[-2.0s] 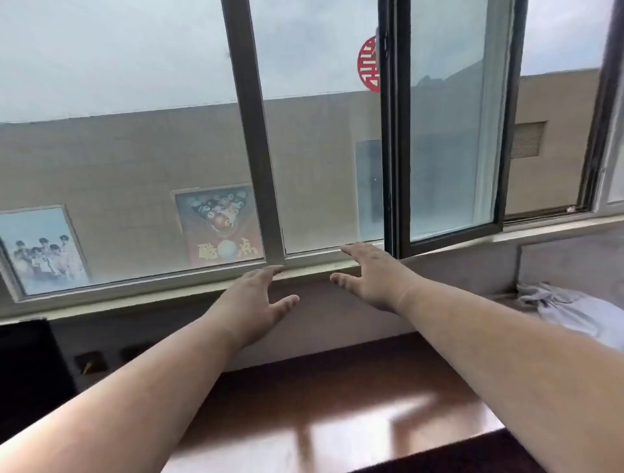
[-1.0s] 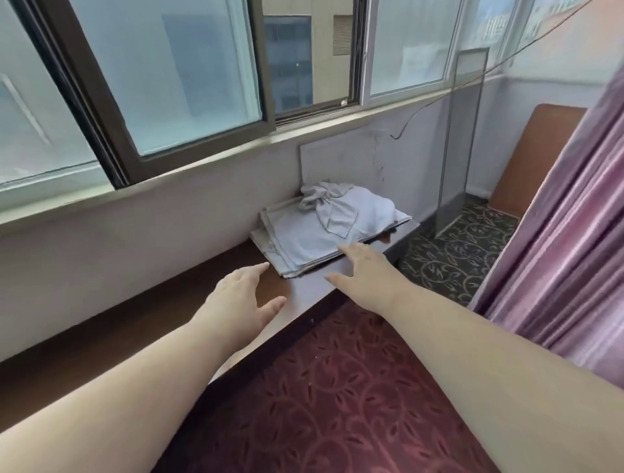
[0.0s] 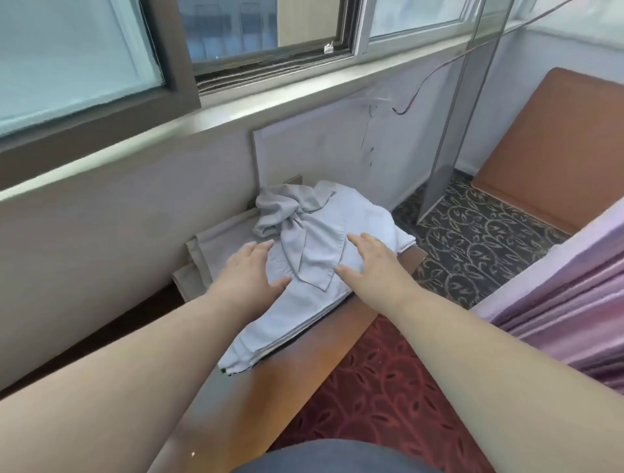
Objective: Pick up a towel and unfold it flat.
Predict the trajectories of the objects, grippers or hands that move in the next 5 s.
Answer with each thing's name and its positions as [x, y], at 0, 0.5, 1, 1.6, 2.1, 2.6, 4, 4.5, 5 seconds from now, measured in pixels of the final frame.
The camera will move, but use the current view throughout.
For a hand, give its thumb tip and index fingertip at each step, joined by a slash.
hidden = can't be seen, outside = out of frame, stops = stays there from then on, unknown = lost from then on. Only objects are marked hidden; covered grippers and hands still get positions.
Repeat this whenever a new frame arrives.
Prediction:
white towel: [302, 229] [302, 229] [298, 239] [265, 194] [148, 243] outside outside outside outside
left hand: [289, 274]/[267, 237] [294, 241]/[271, 203] [301, 237]/[283, 218] [274, 206]/[262, 197] [182, 260]/[145, 251] outside outside outside outside
right hand: [336, 264]/[349, 232] [305, 219]/[304, 197] [296, 223]/[291, 208] [282, 202]/[267, 184] [185, 257]/[149, 233] outside outside outside outside

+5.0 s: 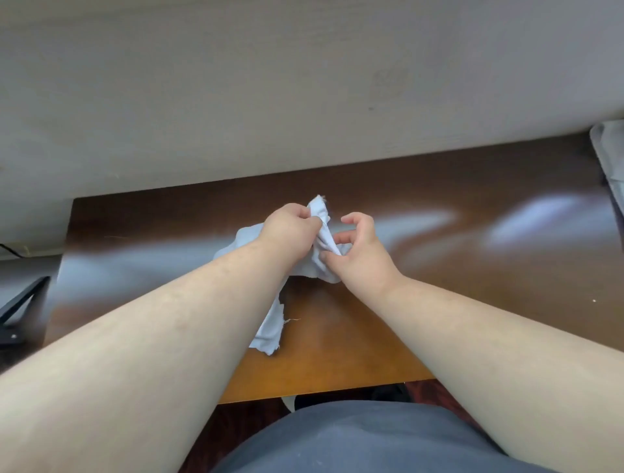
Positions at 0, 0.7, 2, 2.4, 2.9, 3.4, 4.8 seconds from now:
white towel: [297, 263] [424, 260] [339, 272] [346, 249] [299, 270] [293, 273] [305, 260]
left hand: [314, 221]/[318, 223] [453, 207]/[459, 196] [255, 267]/[258, 266] [209, 264]/[213, 257] [248, 306]/[256, 302] [233, 297]/[230, 282] [347, 237]/[348, 225]
right hand: [320, 250]/[339, 221] [479, 274]/[493, 267] [289, 256]/[292, 251] [320, 188]/[320, 194] [272, 229]/[258, 215] [236, 225]/[246, 227] [405, 257]/[405, 237]

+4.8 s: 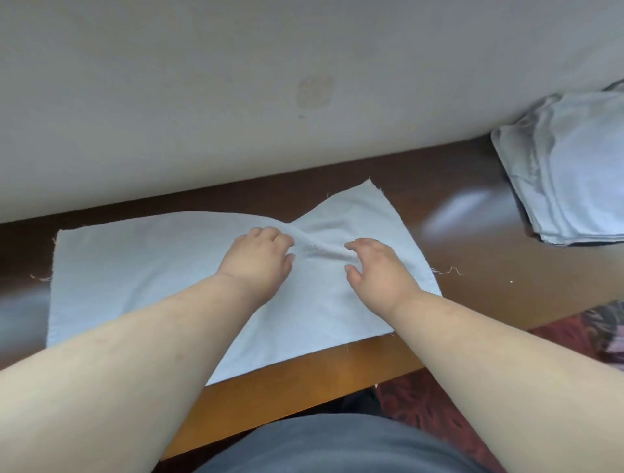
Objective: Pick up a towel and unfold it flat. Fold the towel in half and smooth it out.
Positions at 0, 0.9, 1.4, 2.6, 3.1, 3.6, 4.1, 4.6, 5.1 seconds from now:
white towel: [249, 278] [302, 236] [319, 221] [255, 260] [158, 287] [172, 285] [171, 290] [206, 289] [211, 321]
left hand: [290, 249]/[291, 236] [396, 210]/[387, 180] [414, 190]/[390, 187] [222, 196]/[220, 146] [48, 241]/[60, 198] [65, 258]/[62, 227] [174, 334]/[154, 302] [151, 313]/[175, 273] [140, 319]/[171, 307]
right hand: [351, 263]/[348, 242] [398, 280]/[397, 244] [433, 273]/[444, 257] [271, 339]/[228, 333] [71, 384]/[26, 378] [80, 406]/[57, 392] [195, 291]/[187, 261] [215, 348]/[220, 293] [222, 349]/[247, 329]

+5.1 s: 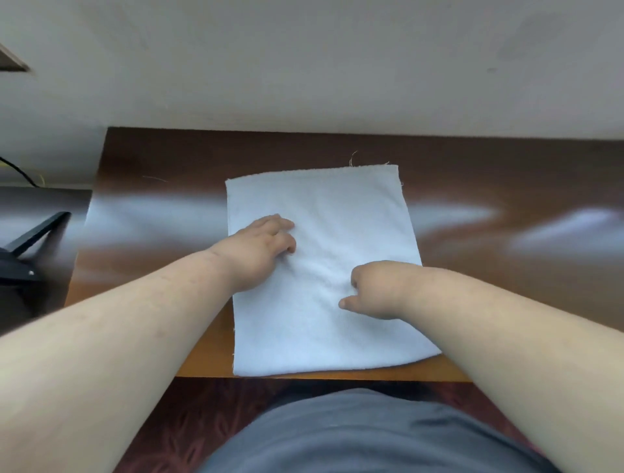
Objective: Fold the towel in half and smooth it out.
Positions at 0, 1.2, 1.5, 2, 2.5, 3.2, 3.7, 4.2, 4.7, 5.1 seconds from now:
white towel: [327, 268] [330, 266] [331, 265] [332, 261] [325, 248] [325, 245] [325, 245] [325, 245] [325, 249] [335, 272]
left hand: [265, 247]/[292, 244] [255, 191]/[247, 190] [253, 183]/[238, 189] [243, 185]/[242, 185] [229, 168]/[223, 169] [251, 200]/[236, 182] [311, 347]/[309, 304] [354, 368]/[339, 318] [257, 359]/[245, 333] [246, 362]/[242, 359]
right hand: [342, 298]/[361, 286] [383, 168]/[388, 171] [383, 169]/[395, 171] [400, 170]/[397, 170] [390, 152]/[392, 153] [398, 179]/[412, 164] [419, 294]/[430, 273] [356, 358]/[360, 308] [412, 342]/[410, 312] [444, 357]/[447, 358]

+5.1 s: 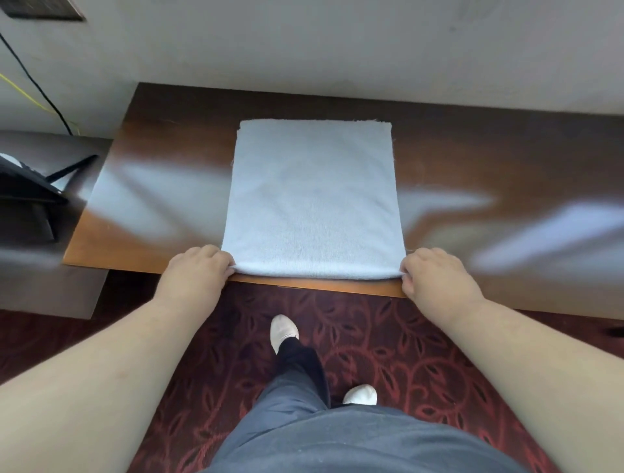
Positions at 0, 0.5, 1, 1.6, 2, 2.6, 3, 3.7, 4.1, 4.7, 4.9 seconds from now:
white towel: [315, 198] [322, 193] [316, 166] [321, 164] [318, 163] [314, 149] [314, 149] [322, 152] [273, 136] [189, 112] [185, 113]
left hand: [229, 266]/[226, 265] [205, 257]/[215, 242] [221, 139]/[225, 144] [246, 117]/[244, 120] [243, 146]/[238, 152] [310, 159]/[309, 135] [262, 149]/[248, 127] [246, 146]/[238, 154] [194, 137]/[192, 122] [124, 117]/[116, 106] [123, 123]/[111, 114]
right hand: [409, 277]/[412, 279] [429, 259]/[426, 253] [420, 146]/[420, 138] [401, 129]/[404, 126] [402, 155]/[410, 151] [323, 152]/[326, 132] [354, 150]/[376, 131] [378, 156]/[381, 157] [339, 140]/[348, 141] [265, 115]/[275, 116] [265, 117]/[274, 113]

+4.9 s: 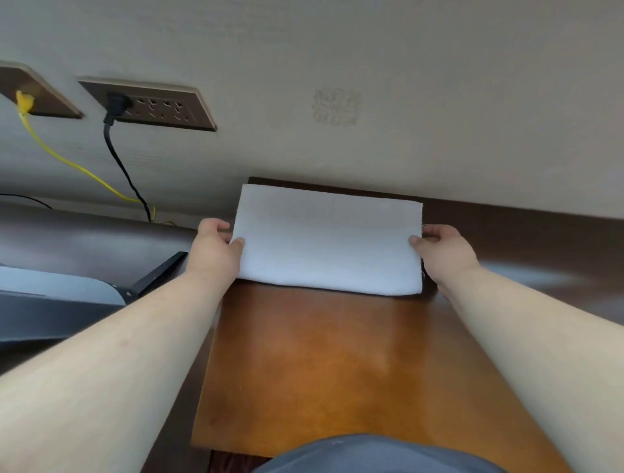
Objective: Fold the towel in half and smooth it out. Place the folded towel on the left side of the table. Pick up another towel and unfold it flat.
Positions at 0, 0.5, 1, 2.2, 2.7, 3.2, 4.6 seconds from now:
left hand: [238, 236]/[225, 226] [279, 242]/[270, 210] [305, 264]/[293, 230] unknown
right hand: [414, 235]/[422, 229] [409, 233]/[425, 214] [367, 268]/[382, 238] unknown

